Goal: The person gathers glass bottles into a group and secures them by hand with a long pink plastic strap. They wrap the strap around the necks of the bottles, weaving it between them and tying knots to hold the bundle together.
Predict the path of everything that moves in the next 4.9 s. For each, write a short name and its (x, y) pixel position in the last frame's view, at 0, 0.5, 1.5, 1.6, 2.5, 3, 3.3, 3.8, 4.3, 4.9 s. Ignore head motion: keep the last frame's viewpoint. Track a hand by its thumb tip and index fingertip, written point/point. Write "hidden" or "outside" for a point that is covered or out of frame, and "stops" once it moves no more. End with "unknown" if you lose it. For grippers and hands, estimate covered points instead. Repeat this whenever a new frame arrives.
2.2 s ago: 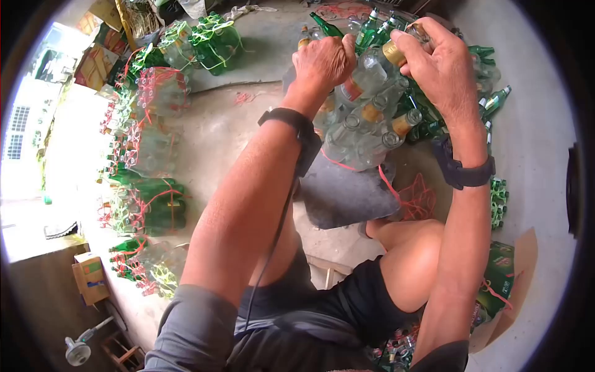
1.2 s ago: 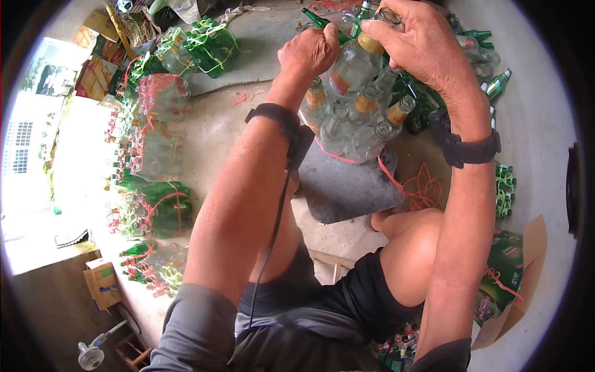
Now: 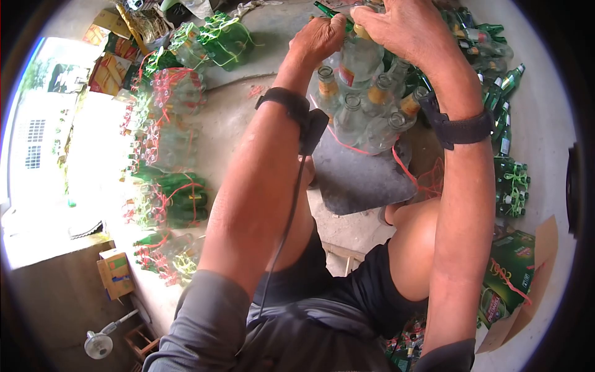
clear glass bottle with gold neck foil and red label: (359, 56) (352, 60) (346, 75) stops
long pink plastic strap: (405, 171) (405, 171) (405, 171) (405, 171) (405, 171) (405, 171) (405, 171) (396, 157) (406, 144) (417, 135)
left hand: (341, 18)/(341, 38) (340, 16)/(337, 35) (346, 23)/(346, 35) (347, 23)/(347, 35) (330, 18)/(328, 31) (317, 22)/(317, 20) (319, 21)/(317, 15) (334, 24)/(331, 17) (364, 43)/(358, 31) (408, 109)/(409, 83)
right hand: (368, 6)/(384, 7) (357, 18)/(371, 15) (346, 64)/(353, 52) (346, 62)/(354, 51) (410, 41)/(409, 42) (443, 80)/(456, 93) (431, 119)/(443, 128) (393, 173)/(396, 159) (415, 140)/(423, 148) (431, 104)/(437, 120)

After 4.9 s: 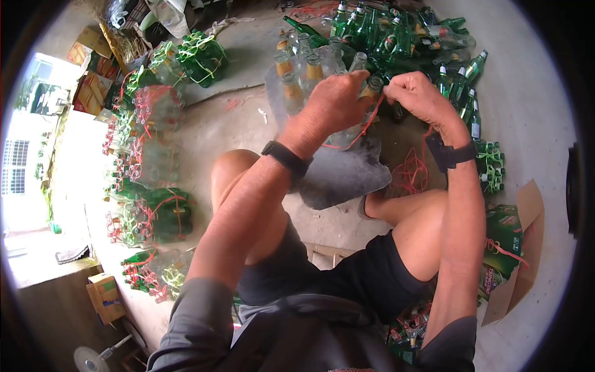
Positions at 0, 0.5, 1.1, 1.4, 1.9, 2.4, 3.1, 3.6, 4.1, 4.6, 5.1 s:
long pink plastic strap: (374, 113) (371, 118) (377, 78) (383, 84) (389, 95) (382, 97) (402, 124) (388, 112) (340, 65) (279, 67) (271, 75)
left hand: (366, 98)/(366, 75) (374, 93)/(369, 84) (376, 90)/(369, 79) (374, 88)/(369, 81) (370, 94)/(373, 77) (387, 125)/(397, 106) (380, 129)/(375, 130) (348, 117)/(356, 121) (324, 111)/(336, 114) (309, 109)/(323, 111) (304, 109)/(319, 109)
right hand: (386, 91)/(395, 104) (371, 71)/(385, 80) (379, 70)/(393, 81) (387, 83)/(396, 94) (396, 105)/(398, 112) (400, 122)/(402, 123) (459, 132)/(466, 140) (458, 123)/(461, 134) (412, 47)/(405, 58) (306, 23)/(319, 30) (280, 38)/(293, 39)

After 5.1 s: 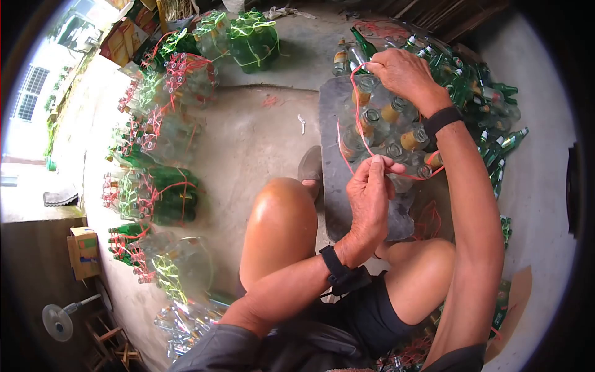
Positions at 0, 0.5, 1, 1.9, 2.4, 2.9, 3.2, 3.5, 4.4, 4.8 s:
long pink plastic strap: (357, 107) (360, 108) (360, 111) (360, 115) (360, 116) (361, 120) (364, 126) (369, 133) (377, 140) (377, 141)
left hand: (377, 157)/(390, 162) (377, 153)/(390, 160) (378, 153)/(389, 162) (379, 154)/(387, 161) (378, 152)/(386, 159) (386, 158)/(386, 158) (392, 161)/(391, 161) (408, 176)/(401, 160) (420, 184)/(415, 165) (415, 185)/(411, 165)
right hand: (370, 64)/(380, 68) (385, 63)/(404, 72) (386, 63)/(395, 75) (405, 77)/(414, 87) (405, 78)/(414, 89) (412, 77)/(430, 90) (421, 88)/(428, 102) (435, 97)/(437, 112) (445, 122)/(444, 130) (446, 128)/(444, 135)

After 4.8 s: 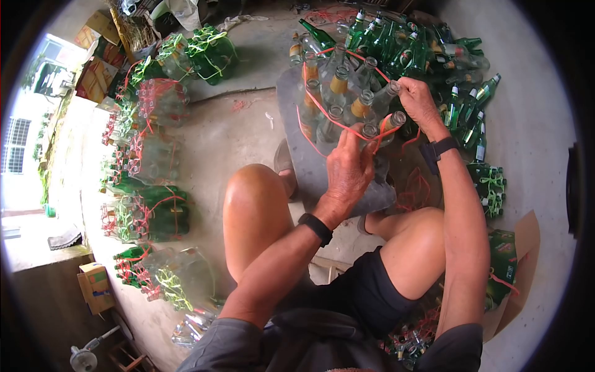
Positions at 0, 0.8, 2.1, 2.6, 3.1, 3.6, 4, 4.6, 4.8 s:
long pink plastic strap: (325, 114) (326, 118) (328, 126) (331, 129) (333, 129) (337, 128) stops
left hand: (371, 146)/(361, 127) (356, 143)/(351, 125) (367, 153)/(359, 132) (377, 137)/(371, 125) (380, 138)/(371, 122) (383, 136)/(376, 121) (381, 131)/(375, 119) stops
right hand: (396, 86)/(396, 93) (400, 95)/(396, 102) (392, 110)/(394, 112) (393, 116)/(395, 122) (392, 118)/(397, 123) (389, 108)/(395, 119) (382, 96)/(389, 109) (391, 118)/(393, 122) (392, 121)/(394, 124)

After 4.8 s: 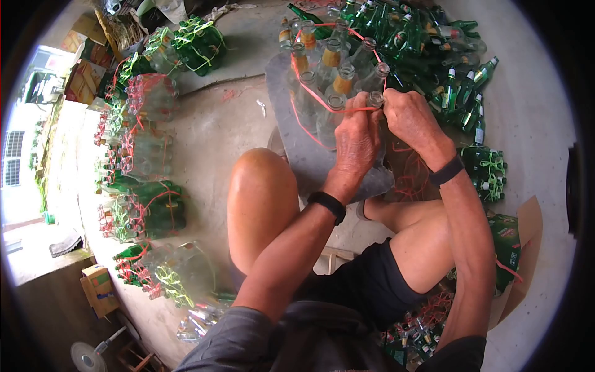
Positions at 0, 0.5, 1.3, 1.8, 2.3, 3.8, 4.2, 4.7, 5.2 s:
left hand: (377, 110)/(370, 96) (374, 114)/(369, 96) (378, 119)/(371, 99) (372, 121)/(369, 118) (376, 116)/(374, 106) (376, 114)/(373, 99) (370, 116)/(371, 100) (369, 129)/(362, 115) (375, 120)/(382, 129)
right hand: (388, 101)/(390, 105) (388, 122)/(390, 123) (372, 119)/(372, 117) (362, 100)/(370, 99) (363, 92)/(379, 90) (389, 96)/(398, 103) (390, 110)/(394, 113) (386, 123)/(391, 127) (383, 144)/(382, 148)

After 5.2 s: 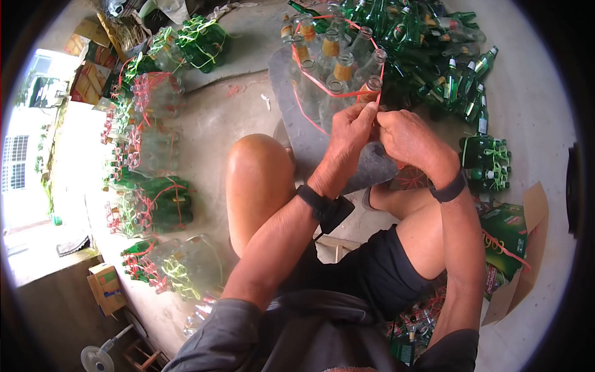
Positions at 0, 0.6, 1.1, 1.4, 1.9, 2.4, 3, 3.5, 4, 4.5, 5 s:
long pink plastic strap: (338, 95) (338, 95) (336, 95) (335, 95) (338, 95) (350, 93) (360, 81) (352, 86) (344, 96) stops
left hand: (375, 103)/(382, 112) (363, 106)/(362, 113) (353, 103)/(348, 111) (351, 102)/(346, 112) (347, 101)/(351, 116) (354, 98)/(367, 111) (363, 96)/(377, 111) (361, 99)/(375, 110) (360, 103)/(373, 112) (350, 111)/(361, 116) (347, 103)/(357, 109)
right hand: (384, 126)/(383, 131) (384, 98)/(384, 102) (361, 85)/(357, 87) (356, 88)/(356, 90) (351, 87)/(350, 80) (356, 60)/(355, 55) (369, 46)/(361, 32) (358, 63)/(339, 43) (347, 65)/(338, 51) (358, 73)/(349, 51) (359, 96)/(351, 50)

